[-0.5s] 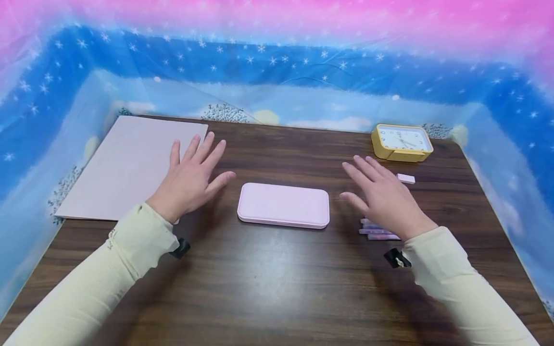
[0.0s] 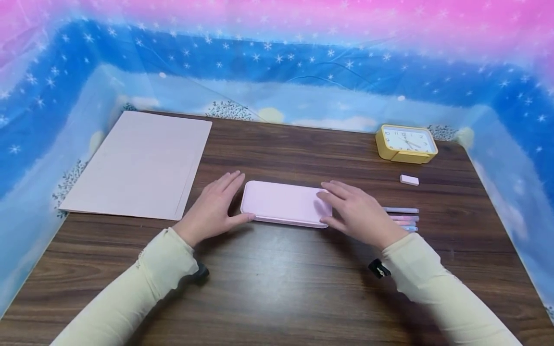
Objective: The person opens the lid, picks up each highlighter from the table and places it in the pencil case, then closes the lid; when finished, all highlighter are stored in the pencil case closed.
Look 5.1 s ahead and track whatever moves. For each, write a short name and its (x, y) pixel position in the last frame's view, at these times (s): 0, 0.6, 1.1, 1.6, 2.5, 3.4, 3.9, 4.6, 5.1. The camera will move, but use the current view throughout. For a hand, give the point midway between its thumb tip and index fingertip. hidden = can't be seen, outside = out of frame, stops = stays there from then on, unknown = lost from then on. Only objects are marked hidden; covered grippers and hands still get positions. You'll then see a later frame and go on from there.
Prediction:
pink pencil case: (287, 204) (285, 204) (285, 203) (286, 203) (289, 202) (290, 191) stops
right hand: (312, 205) (306, 212) (303, 210) (304, 209) (318, 193) (324, 157) (330, 157) (402, 195) (401, 207)

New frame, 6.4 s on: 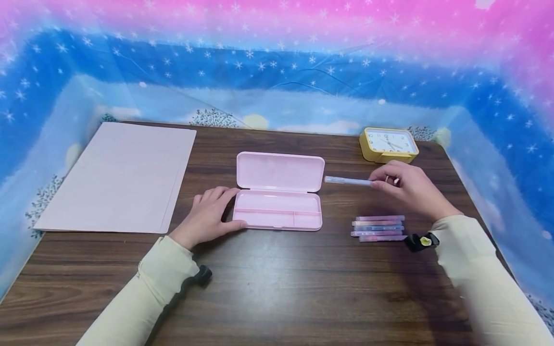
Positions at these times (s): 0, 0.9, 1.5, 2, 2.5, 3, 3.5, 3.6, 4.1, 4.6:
gray highlighter: (351, 181) (284, 201) (280, 208) stops
right hand: (362, 183) (296, 197) (292, 207) (297, 202) (337, 191) (381, 197) (396, 207) (396, 210) (390, 214) (389, 214)

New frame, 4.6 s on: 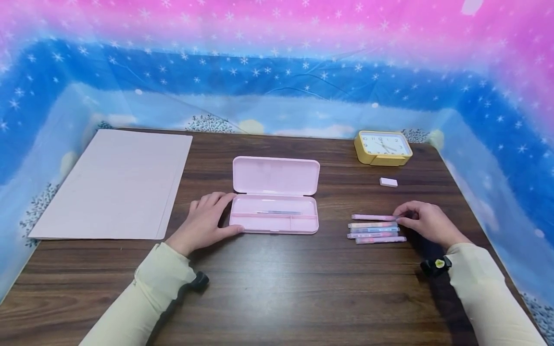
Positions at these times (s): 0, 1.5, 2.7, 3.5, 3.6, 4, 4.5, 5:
pink highlighter: (375, 217) (302, 189) (279, 208) stops
right hand: (384, 216) (320, 190) (293, 204) (300, 198) (306, 196) (335, 190) (367, 198) (383, 211)

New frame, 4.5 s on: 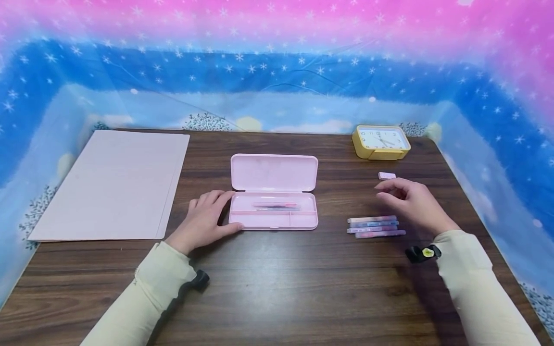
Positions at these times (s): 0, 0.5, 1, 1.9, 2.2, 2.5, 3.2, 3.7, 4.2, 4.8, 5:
peach highlighter: (372, 219) (372, 219) (371, 219) (369, 216) (368, 214) (367, 212) (360, 195) (326, 188) (288, 192) (278, 204) (277, 204)
right hand: (366, 193) (381, 206) (378, 211) (377, 210) (376, 211) (376, 211) (371, 199) (340, 189) (308, 192) (293, 201) (291, 202)

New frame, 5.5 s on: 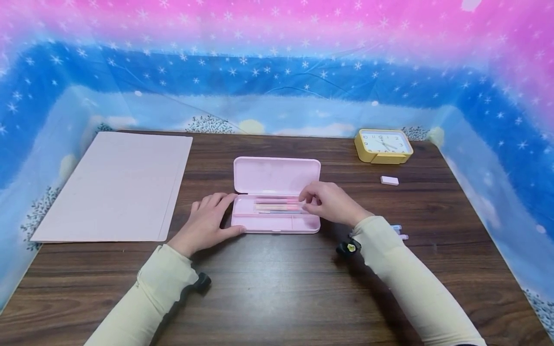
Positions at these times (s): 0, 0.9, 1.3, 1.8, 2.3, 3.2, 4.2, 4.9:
blue highlighter: (396, 228) (396, 228) (396, 228) (381, 227) (378, 226) (374, 214) (330, 191) (284, 195)
right hand: (297, 203) (356, 199) (375, 206) (388, 219) (383, 219) (382, 215) (340, 193) (299, 194)

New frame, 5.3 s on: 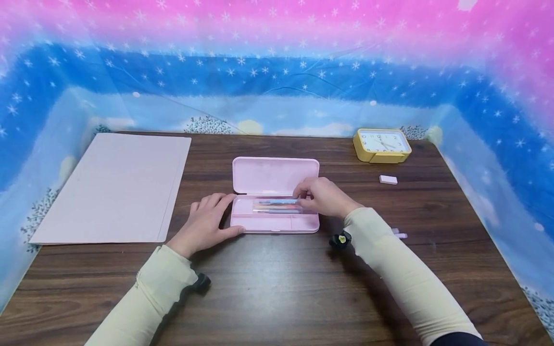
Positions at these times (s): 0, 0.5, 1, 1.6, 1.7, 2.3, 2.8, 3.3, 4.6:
pink and lilac patterned highlighter: (402, 235) (402, 235) (402, 235) (402, 235) (402, 235) (402, 235) (389, 239) (386, 238) (386, 243)
right hand: (290, 199) (293, 199) (306, 197) (346, 197) (352, 197) (390, 213) (395, 230) (391, 232) (392, 237)

